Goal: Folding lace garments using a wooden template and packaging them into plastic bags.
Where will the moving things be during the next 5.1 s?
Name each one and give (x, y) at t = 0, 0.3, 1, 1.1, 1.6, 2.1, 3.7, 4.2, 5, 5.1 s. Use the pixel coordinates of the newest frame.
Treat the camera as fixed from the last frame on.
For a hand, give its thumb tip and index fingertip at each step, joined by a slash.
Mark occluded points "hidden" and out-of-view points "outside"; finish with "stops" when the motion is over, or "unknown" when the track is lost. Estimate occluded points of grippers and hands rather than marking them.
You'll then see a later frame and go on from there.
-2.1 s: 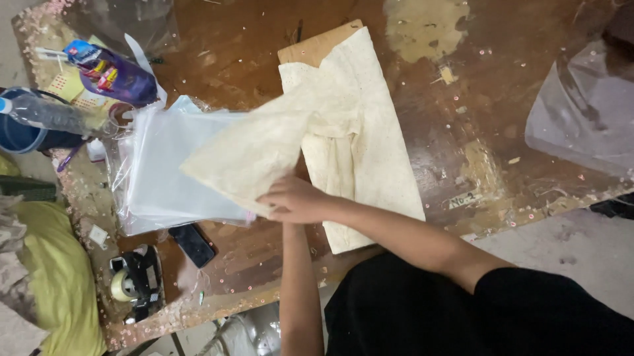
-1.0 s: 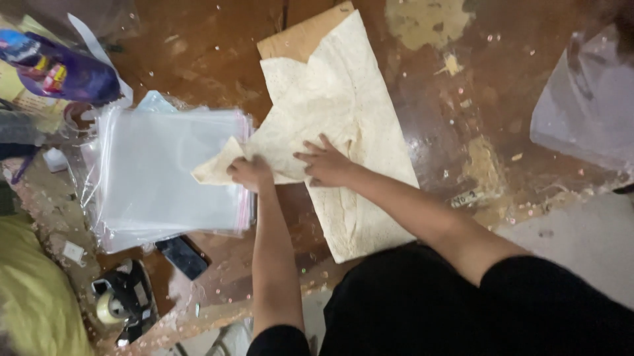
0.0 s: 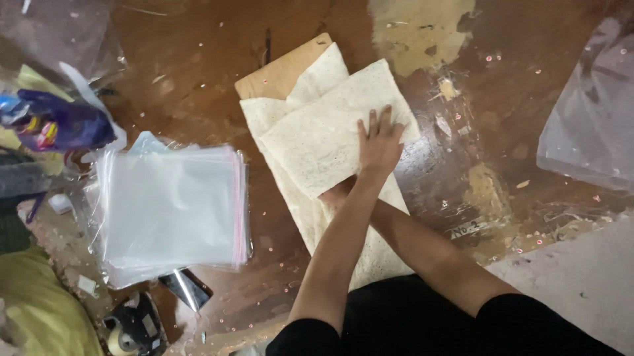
cream lace garment: (332, 158) (335, 155) (344, 170) (342, 168) (345, 173) (344, 171) (343, 180) stops
left hand: (401, 142)/(400, 127) (402, 144)/(407, 133) (331, 146)/(321, 122) (328, 146)/(316, 122) (331, 145)/(318, 120) (328, 144)/(314, 119) outside (375, 266)/(368, 240) (334, 276)/(334, 256) (312, 280)/(315, 262)
right hand: (321, 197)/(316, 186) (330, 204)/(325, 196) (358, 130)/(373, 100) (362, 130)/(381, 99) (332, 104)/(335, 96) (451, 64)/(443, 65) (420, 234)/(430, 212) (422, 240)/(427, 220) (397, 256)/(386, 239) (416, 243)/(405, 227)

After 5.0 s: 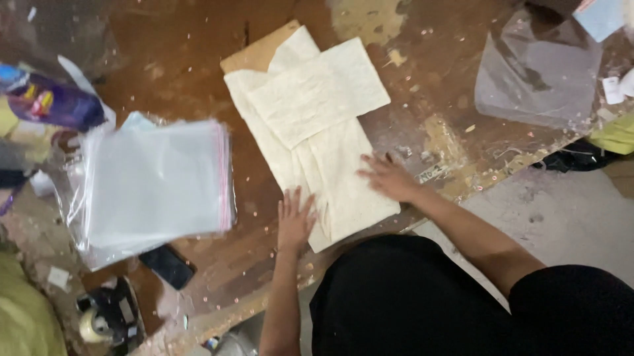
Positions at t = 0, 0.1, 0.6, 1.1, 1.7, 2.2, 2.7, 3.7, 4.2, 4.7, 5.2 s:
cream lace garment: (317, 136) (317, 136) (318, 136) (303, 108) (303, 96) (318, 147) (322, 152) (321, 154) stops
square wooden template board: (258, 50) (258, 50) (258, 50) (258, 50) (302, 129) (353, 202) (361, 206) (359, 212) (367, 210) stops
purple thread snips: hidden hidden hidden hidden hidden (231, 269) (231, 269) (231, 269) (241, 263) (363, 227) (375, 212)
left hand: (314, 215)/(313, 196) (294, 224)/(296, 205) (284, 214)/(293, 207) (239, 107)/(236, 114) (249, 151)/(239, 140) (291, 206)/(282, 202) (309, 202)/(305, 198) (312, 204)/(310, 202) (252, 259)/(243, 248) (366, 233)/(369, 231) (347, 215)/(345, 214)
right hand: (369, 186)/(358, 172) (384, 171)/(373, 158) (370, 166)/(363, 160) (314, 66)/(323, 71) (330, 84)/(329, 73) (354, 143)/(345, 127) (381, 148)/(378, 143) (372, 164)/(377, 155) (389, 159)/(394, 155) (357, 209)/(351, 218) (373, 206)/(368, 212)

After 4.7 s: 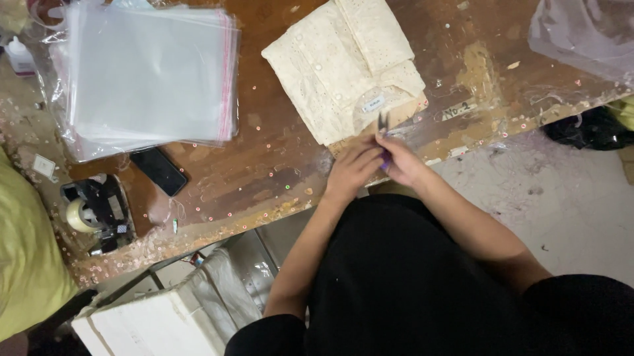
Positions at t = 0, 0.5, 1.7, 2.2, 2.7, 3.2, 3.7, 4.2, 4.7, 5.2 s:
cream lace garment: (345, 71) (345, 71) (344, 71) (348, 70) (349, 69) (349, 69) (347, 67) (347, 63) (347, 58) (345, 56)
purple thread snips: (384, 143) (397, 134) (360, 148) (387, 140) (396, 146) (387, 141) (381, 127) (364, 124) (360, 106) (360, 100)
left hand: (380, 159)/(385, 156) (360, 141)/(358, 141) (342, 145)/(343, 144) (329, 147)/(332, 148) (349, 132)/(353, 130) (344, 140)/(347, 140) (353, 133)/(354, 120) (348, 138)/(350, 128) (338, 119)/(340, 112) (341, 120)/(338, 114)
right hand: (377, 130)/(368, 140) (393, 133)/(384, 140) (353, 133)/(355, 150) (386, 122)/(376, 139) (394, 128)/(384, 145) (384, 128)/(378, 142) (370, 137)/(370, 124) (369, 132)/(362, 120) (361, 112)/(360, 109) (354, 108)/(357, 104)

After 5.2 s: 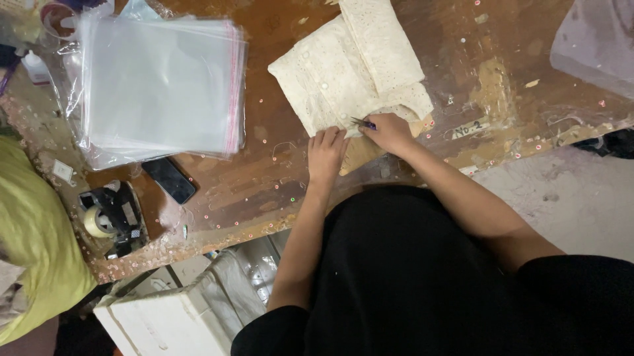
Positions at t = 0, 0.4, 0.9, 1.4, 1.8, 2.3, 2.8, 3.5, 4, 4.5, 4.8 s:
cream lace garment: (353, 75) (354, 73) (353, 77) (351, 80) (352, 79) (352, 80) (352, 80) (358, 73) (359, 74) (347, 80) (347, 101)
square wooden template board: (365, 151) (365, 151) (365, 151) (365, 151) (365, 151) (365, 151) (365, 151) (479, 173) outside stops
purple thread snips: (366, 124) (370, 125) (371, 156) (363, 152) (363, 149) (353, 158) (242, 176) (241, 164) stops
left hand: (347, 139)/(344, 133) (345, 141)/(344, 141) (342, 148)/(341, 145) (343, 150)/(342, 149) (341, 150)/(341, 149) (287, 152)/(293, 144) (256, 176)/(241, 173) (379, 147)/(370, 117) (330, 113)/(296, 116) (326, 110)/(298, 118) (322, 125)/(293, 123)
right hand: (360, 129)/(364, 123) (359, 129)/(364, 123) (365, 143)/(364, 158) (356, 137)/(356, 155) (359, 140)/(361, 154) (352, 165)/(349, 148) (384, 157)/(382, 161) (514, 213)/(528, 206) (455, 28)/(488, 10) (369, 59)/(373, 40) (371, 82)/(383, 60)

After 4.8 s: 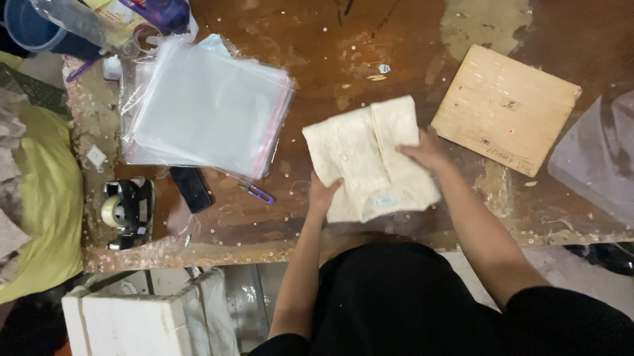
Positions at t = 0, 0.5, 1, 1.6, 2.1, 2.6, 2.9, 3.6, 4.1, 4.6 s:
cream lace garment: (369, 160) (372, 149) (371, 141) (368, 135) (399, 158) (472, 215) (454, 208) (412, 184) (408, 179) (409, 187)
clear plastic bag: hidden hidden hidden (214, 97) (279, 127) (341, 160) (355, 151) (370, 131) (370, 115) (389, 115)
left hand: (343, 176)/(318, 168) (365, 176)/(352, 151) (366, 179)/(369, 158) (260, 124)/(254, 119) (338, 147)/(335, 138) (394, 203)/(398, 181) (397, 175)/(411, 166) (436, 212)/(442, 200) (432, 202)/(440, 190) (344, 158)/(336, 140)
right hand: (393, 151)/(405, 135) (360, 156)/(377, 140) (351, 136)/(382, 128) (356, 129)/(382, 123) (392, 158)/(415, 150) (461, 215)/(490, 210) (441, 222)/(458, 202) (416, 197)/(416, 201) (409, 189)/(416, 184) (406, 200)/(417, 171)

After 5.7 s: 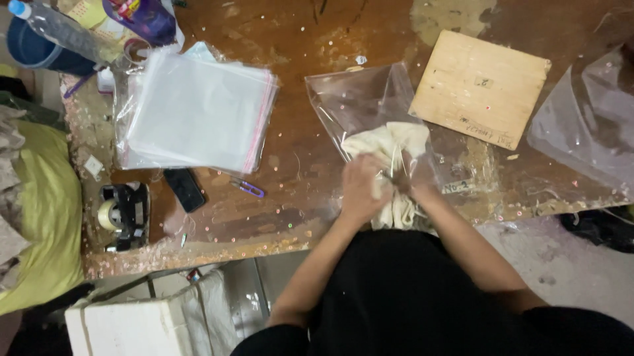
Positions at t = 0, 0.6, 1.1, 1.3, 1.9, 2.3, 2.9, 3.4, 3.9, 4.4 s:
cream lace garment: (389, 163) (373, 146) (392, 140) (397, 146) (374, 150) (378, 152) (372, 157) (384, 130) (369, 141) (350, 105)
clear plastic bag: (371, 133) (355, 116) (388, 120) (409, 154) (376, 153) (376, 152) (373, 159) (382, 127) (369, 142) (354, 118)
left hand: (384, 177)/(374, 155) (429, 175)/(433, 173) (381, 156)/(379, 154) (392, 189)/(395, 194) (367, 126)/(357, 111) (372, 133)/(363, 117) (362, 179)/(328, 173) (417, 153)/(413, 139) (371, 208)/(343, 187) (331, 181)/(318, 156)
right hand: (394, 162)/(403, 153) (392, 156)/(399, 150) (390, 133)/(406, 124) (398, 143)/(413, 134) (367, 171)/(372, 142) (374, 197)/(367, 163) (403, 187)/(412, 159) (397, 181)/(385, 176) (412, 193)/(416, 181) (387, 186)/(391, 162)

